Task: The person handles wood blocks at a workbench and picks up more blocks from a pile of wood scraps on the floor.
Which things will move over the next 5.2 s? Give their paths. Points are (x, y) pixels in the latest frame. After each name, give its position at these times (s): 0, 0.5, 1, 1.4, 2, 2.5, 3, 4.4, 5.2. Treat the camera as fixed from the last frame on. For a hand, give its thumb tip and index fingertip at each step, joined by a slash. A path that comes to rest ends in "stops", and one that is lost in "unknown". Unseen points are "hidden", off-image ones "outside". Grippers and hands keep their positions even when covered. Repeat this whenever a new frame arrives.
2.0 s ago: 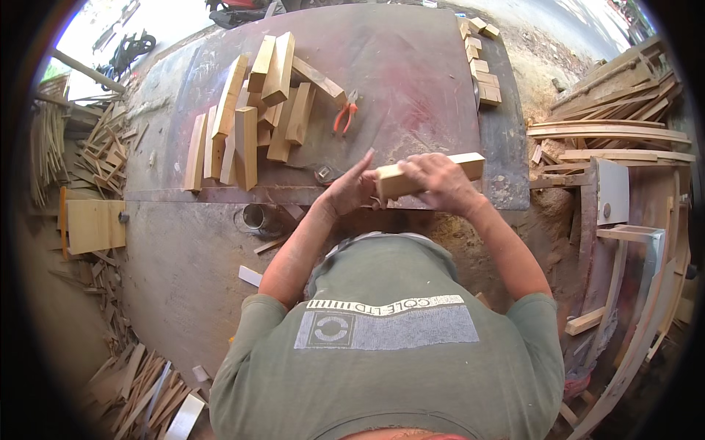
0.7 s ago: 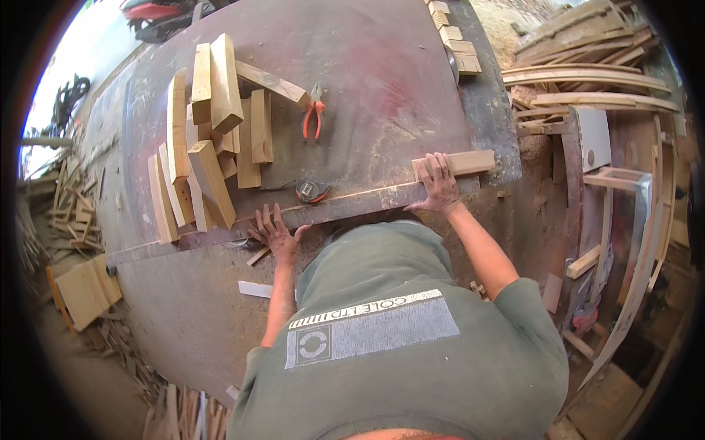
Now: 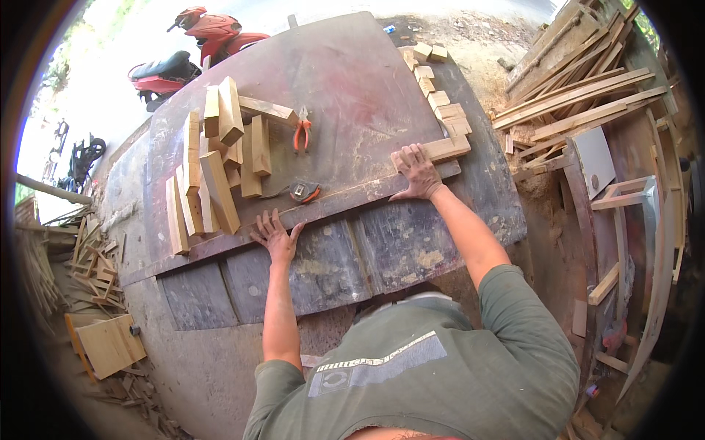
sliding saw table top: (303, 126) (282, 127) (304, 205) (304, 205) (304, 205) (308, 202) (314, 200) (300, 132) (284, 173)
wood block: (432, 152) (428, 161) (495, 257) (510, 346) hidden hidden hidden hidden hidden
wood block: (250, 165) (250, 165) (250, 165) (272, 253) (423, 292) (458, 250) (456, 253) (429, 168) (443, 205)
left hand: (303, 225)/(274, 210) (303, 218)/(275, 210) (314, 287)/(290, 283) (299, 259)/(285, 256) (384, 283)/(398, 289) (322, 315)/(294, 302) (320, 314)/(293, 302) (306, 241)/(276, 225) (314, 263)/(291, 258)
right hand: (392, 199)/(396, 152) (395, 200)/(398, 156) (484, 261)/(499, 243) (510, 341)/(523, 331) (426, 300)/(412, 278) (461, 257)/(449, 239) (445, 268)/(443, 244) (396, 213)/(406, 165) (421, 225)/(419, 194)

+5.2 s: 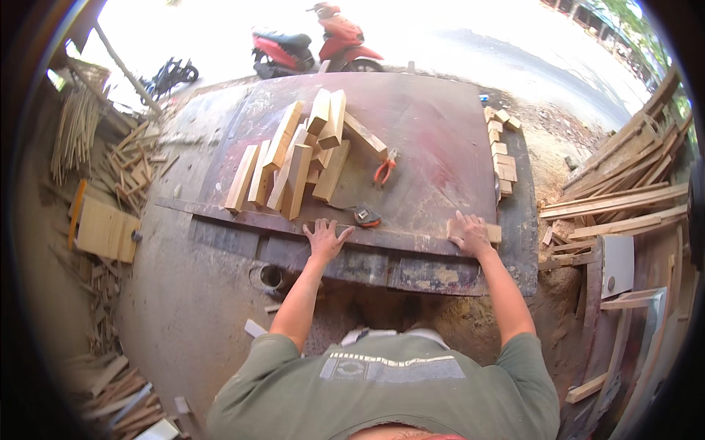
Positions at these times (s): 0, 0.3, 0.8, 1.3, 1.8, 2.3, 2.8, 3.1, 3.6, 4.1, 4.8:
sliding saw table top: (363, 154) (358, 193) (358, 193) (358, 193) (365, 197) (367, 201) (372, 201) (371, 183) (371, 175) (356, 167) (348, 251)
wood block: (475, 232) (506, 288) hidden hidden hidden hidden hidden hidden hidden hidden hidden
wood block: (366, 135) (366, 135) (350, 167) (409, 281) (488, 271) (482, 278) (480, 279) (483, 257) (482, 242) (471, 232) (496, 328)
left hand: (352, 231)/(334, 222) (364, 241)/(341, 238) (372, 184)/(353, 180) (384, 282)/(397, 281) (337, 282)/(318, 259) (340, 290)/(321, 259) (341, 296)/(322, 265) (346, 278)/(326, 253) (346, 265)/(327, 244) (351, 253)/(326, 233) (332, 310)/(317, 302)
right hand: (451, 241)/(459, 216) (499, 286)/(518, 274) (474, 386)/(482, 386) (423, 295)/(419, 262) (474, 281)/(470, 257) (461, 289)/(464, 262) (428, 306)/(451, 269) (431, 285)/(451, 248) (430, 271)/(449, 235) (432, 264)/(449, 228) (478, 346)/(498, 331)

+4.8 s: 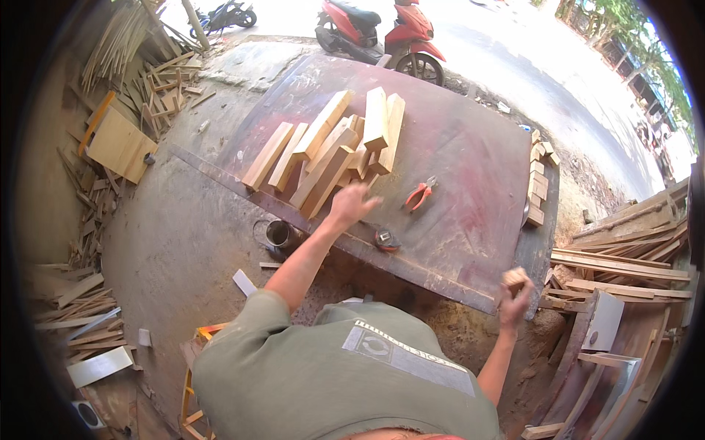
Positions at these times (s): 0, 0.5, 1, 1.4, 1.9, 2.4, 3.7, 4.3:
sliding saw table top: (397, 176) (397, 176) (397, 176) (397, 176) (408, 178) (409, 181) (440, 117) (409, 126)
wood block: (327, 181) (322, 179) (402, 200) (453, 256) (498, 289) (488, 285) (511, 203) (501, 225)
left hand: (381, 203)/(366, 196) (341, 180)/(322, 164) (381, 166)/(388, 167) (447, 246)/(460, 265) (362, 262)/(349, 230) (361, 269)/(350, 233) (397, 185)/(389, 158) (397, 197)/(378, 177)
right hand: (502, 284)/(521, 276) (449, 406)/(460, 407) (457, 298)/(470, 282) (449, 264)/(475, 238) (480, 293)/(488, 271) (440, 303)/(470, 268) (468, 216)/(492, 188) (470, 231)/(488, 208)

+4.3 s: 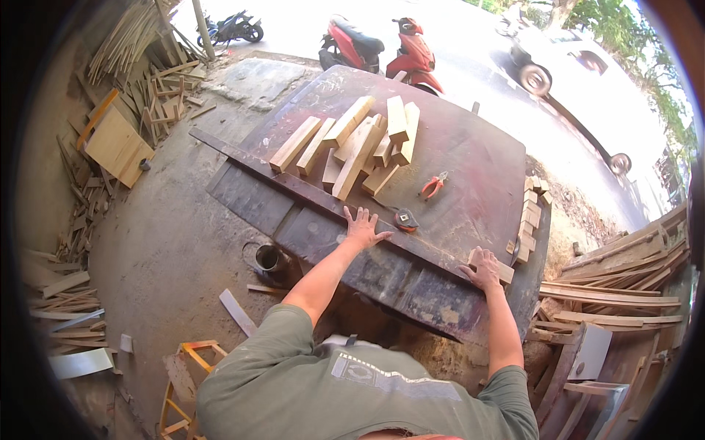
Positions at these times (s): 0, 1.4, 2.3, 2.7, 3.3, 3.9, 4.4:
sliding saw table top: (408, 165) (440, 199) (440, 199) (419, 198) (425, 195) (447, 144) (443, 142)
wood block: (356, 161) (400, 238) (490, 313) (480, 309) (479, 310) (497, 255) (490, 241)
left hand: (391, 235)/(372, 213) (399, 261)/(407, 246) (362, 262)/(354, 237) (347, 270)/(336, 236) (350, 273)/(340, 238) (381, 215)/(370, 187) (395, 200)/(378, 180)
right hand: (460, 271)/(479, 249) (480, 289)/(495, 279) (482, 312)/(481, 289) (466, 307)/(467, 285) (431, 312)/(462, 284) (456, 251)/(481, 225) (459, 243)/(483, 219)

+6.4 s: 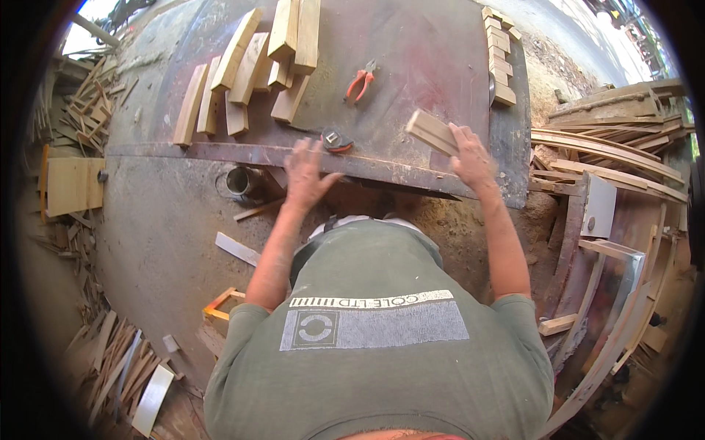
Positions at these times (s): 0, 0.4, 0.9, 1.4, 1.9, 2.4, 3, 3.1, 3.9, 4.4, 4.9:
sliding saw table top: (347, 71) (342, 73) (350, 74) (361, 27) (364, 15) (348, 21) (347, 74) (347, 74) (347, 74) (348, 76) (352, 71)
wood block: (441, 136) (476, 172) (470, 172) (475, 113) (473, 96) (470, 103) (497, 224) (486, 254) hidden hidden hidden
wood block: (290, 98) (290, 98) (290, 98) (290, 98) (290, 98) (290, 98) (295, 98) (298, 96) (447, 159) (469, 170) (469, 162)
left hand: (340, 178)/(322, 143) (320, 177)/(299, 143) (321, 177)/(301, 145) (332, 110)/(315, 81) (338, 90)/(321, 66) (345, 91)/(319, 77) (301, 113)/(278, 103) (303, 117)/(283, 113) (363, 141)/(373, 158) (324, 176)/(298, 143) (325, 171)/(301, 139)
right hand: (458, 154)/(453, 125) (473, 181)/(470, 158) (415, 193)/(440, 155) (423, 126)/(446, 92) (424, 106)/(447, 73) (434, 111)/(451, 84) (488, 221)/(508, 216) (480, 252)/(497, 248) (429, 171)/(418, 144) (447, 178)/(445, 150) (415, 186)/(442, 146)

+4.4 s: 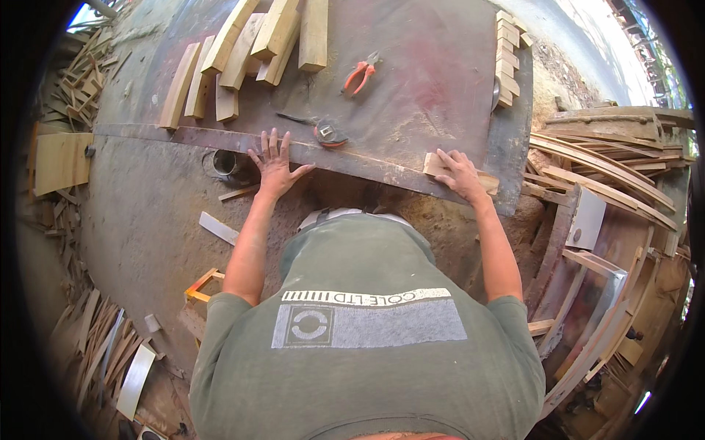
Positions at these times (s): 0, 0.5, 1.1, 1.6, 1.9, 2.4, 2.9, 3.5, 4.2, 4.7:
sliding saw table top: (344, 64) (348, 60) (365, 0) outside (338, 15) (305, 72) (305, 72) (305, 72) (352, 40) (364, 16)
wood block: (462, 174) (463, 162) (478, 87) (468, 79) (467, 114) (446, 205) hidden hidden hidden hidden
wood block: (278, 57) (278, 57) (278, 57) (278, 57) (278, 57) (284, 60) (304, 95) (449, 110) (467, 149) (468, 132)
left hand: (311, 169)/(286, 133) (312, 164)/(289, 128) (334, 83)/(313, 53) (341, 64)/(314, 45) (332, 90)/(306, 75) (282, 81)/(257, 82) (292, 138)/(292, 141) (359, 162)/(344, 131) (325, 145)/(298, 111) (328, 130)/(305, 95)
right hand: (438, 179)/(439, 151) (404, 185)/(436, 147) (422, 106)/(450, 73) (422, 93)/(446, 61) (429, 119)/(449, 93) (439, 209)/(456, 187) (421, 230)/(430, 215) (438, 126)/(441, 88) (432, 161)/(444, 123) (413, 148)/(442, 110)

